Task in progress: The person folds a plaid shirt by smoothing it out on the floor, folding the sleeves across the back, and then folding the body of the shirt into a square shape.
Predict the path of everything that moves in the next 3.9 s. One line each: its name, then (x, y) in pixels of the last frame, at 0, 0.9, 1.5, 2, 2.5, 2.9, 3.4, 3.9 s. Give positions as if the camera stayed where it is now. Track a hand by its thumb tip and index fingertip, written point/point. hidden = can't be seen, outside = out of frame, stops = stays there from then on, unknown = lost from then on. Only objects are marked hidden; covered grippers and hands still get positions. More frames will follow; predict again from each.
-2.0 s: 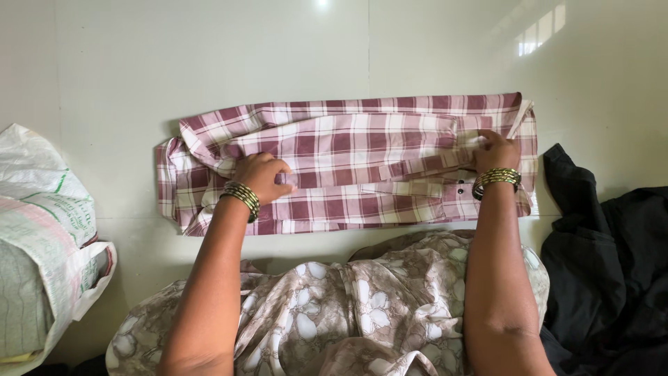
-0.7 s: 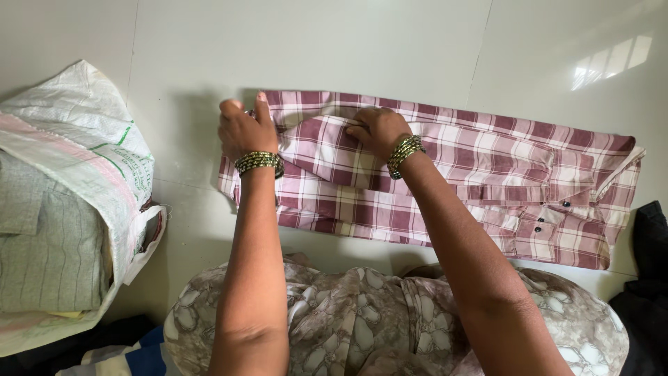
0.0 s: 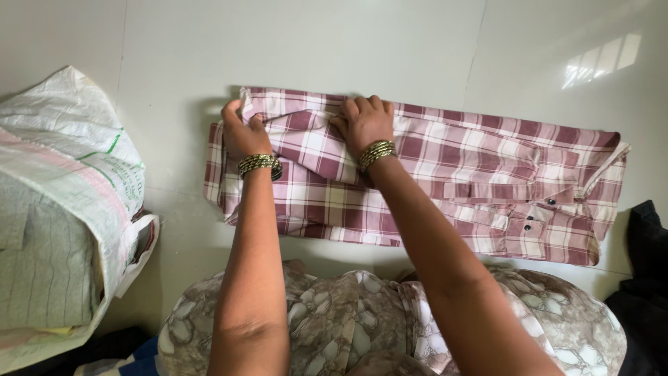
maroon and white plaid shirt: (415, 175) (407, 174) (409, 172) (387, 170) (372, 173) (377, 173) (389, 175) (400, 182)
left hand: (257, 115)/(234, 99) (309, 131)/(290, 105) (307, 123)/(279, 94) (381, 156)/(370, 122) (414, 166)/(409, 132) (414, 156)/(400, 120) (418, 160)/(406, 124) (396, 210)/(393, 177)
right hand: (331, 119)/(347, 109) (370, 144)/(388, 118) (376, 131)/(396, 103) (413, 163)/(429, 136) (432, 163)/(449, 133) (490, 148)/(515, 126) (548, 154)/(578, 139) (536, 209)/(558, 188)

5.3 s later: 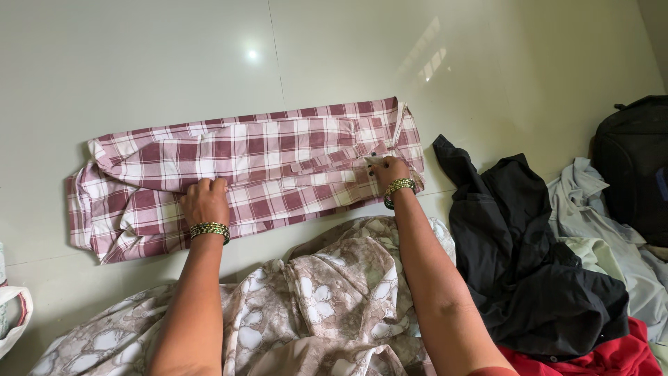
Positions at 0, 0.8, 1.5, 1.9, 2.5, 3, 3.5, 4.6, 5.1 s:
maroon and white plaid shirt: (250, 178) (252, 176) (248, 176) (214, 178) (207, 177) (208, 177) (212, 181) (197, 184) (209, 186)
left hand: (222, 188)/(223, 186) (261, 194)/(254, 185) (257, 186)/(255, 182) (219, 169)/(247, 172) (262, 185)/(226, 171) (240, 196)/(221, 180) (245, 202)/(239, 198) (241, 194)/(217, 172) (245, 162)/(225, 155)
right hand: (373, 169)/(381, 170) (399, 148)/(422, 147) (379, 153)/(386, 150) (294, 162)/(306, 154) (330, 207)/(339, 174) (318, 209)/(321, 191) (331, 200)/(329, 191) (293, 188)/(286, 173) (311, 162)/(308, 154)

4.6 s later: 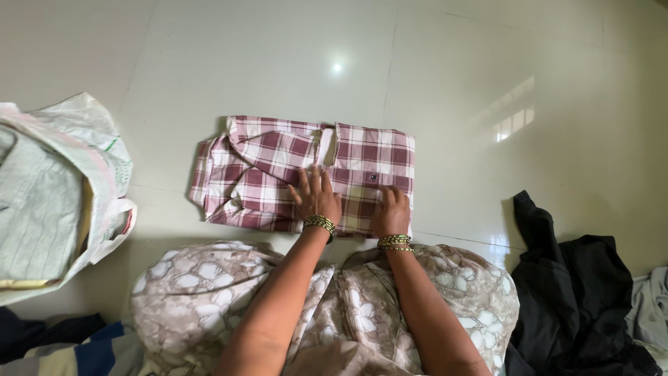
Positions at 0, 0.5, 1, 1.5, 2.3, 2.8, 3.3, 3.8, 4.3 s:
maroon and white plaid shirt: (307, 175) (314, 179) (311, 178) (310, 177) (312, 177) (318, 172) (319, 167) (319, 167) (323, 173)
left hand: (341, 195)/(326, 170) (351, 168)/(337, 157) (318, 160)/(313, 152) (374, 156)/(376, 141) (352, 181)/(345, 154) (317, 205)/(300, 185) (328, 221)/(321, 217) (327, 207)/(331, 205) (313, 205)/(311, 197)
right hand: (385, 203)/(384, 188) (408, 184)/(406, 176) (400, 183)/(400, 178) (381, 157)/(383, 144) (409, 186)/(426, 169) (391, 210)/(407, 193) (399, 230)/(410, 208) (408, 220)/(409, 212) (419, 188)/(426, 193)

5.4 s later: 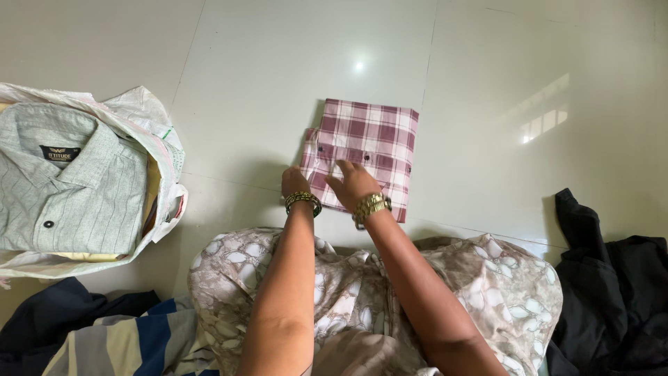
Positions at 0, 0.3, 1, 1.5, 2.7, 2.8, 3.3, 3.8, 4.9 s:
maroon and white plaid shirt: (362, 157) (370, 156) (392, 156) (398, 165) (391, 178) (392, 178) (391, 181) (393, 173) (390, 170)
left hand: (297, 166)/(296, 167) (331, 181)/(320, 183) (335, 169)/(323, 163) (348, 179)/(336, 172) (389, 185)/(379, 161) (385, 182)/(367, 158) (394, 158)/(390, 133) (380, 148)/(359, 124) (362, 179)/(343, 158)
right hand: (331, 178)/(343, 160) (370, 218)/(365, 202) (414, 210)/(427, 209) (440, 189)/(442, 196) (395, 185)/(407, 165) (401, 181)/(417, 165) (398, 150)/(405, 130) (406, 145)/(422, 128) (425, 182)/(446, 169)

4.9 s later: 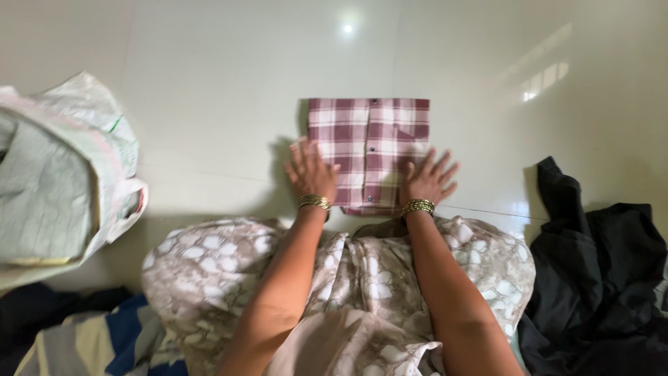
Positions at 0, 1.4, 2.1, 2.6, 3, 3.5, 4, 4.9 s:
maroon and white plaid shirt: (367, 153) (386, 188) (361, 165) (360, 152) stops
left hand: (337, 165)/(316, 142) (310, 148)/(316, 140) (341, 179)/(333, 160) (355, 175)/(352, 149) (344, 156)/(324, 134) (349, 151)/(329, 132) (363, 140)/(367, 125) (378, 124)/(372, 124)
right hand: (406, 165)/(428, 149) (469, 177)/(453, 175) (388, 203)/(387, 178) (357, 175)/(367, 151) (394, 158)/(414, 142) (397, 148)/(411, 134) (387, 130)/(384, 123) (416, 120)/(427, 117)

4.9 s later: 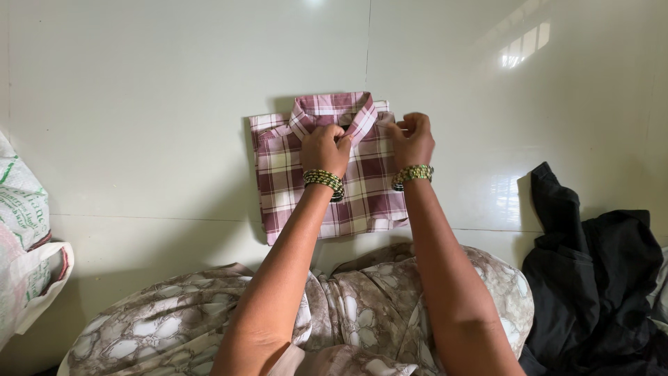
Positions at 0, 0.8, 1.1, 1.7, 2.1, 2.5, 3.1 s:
maroon and white plaid shirt: (330, 170) (327, 168) (330, 167) (333, 171) (341, 163) (327, 181) outside
left hand: (348, 136)/(341, 136) (331, 153)/(311, 123) (309, 163)/(288, 135) (298, 189)/(268, 164) (309, 192)/(275, 165) (288, 196)/(274, 179) outside
right hand: (392, 127)/(403, 122) (343, 150)/(362, 121) (383, 161)/(404, 140) (377, 187)/(400, 165) (382, 182)/(398, 161) (353, 184)/(372, 174) (27, 268)/(77, 216)

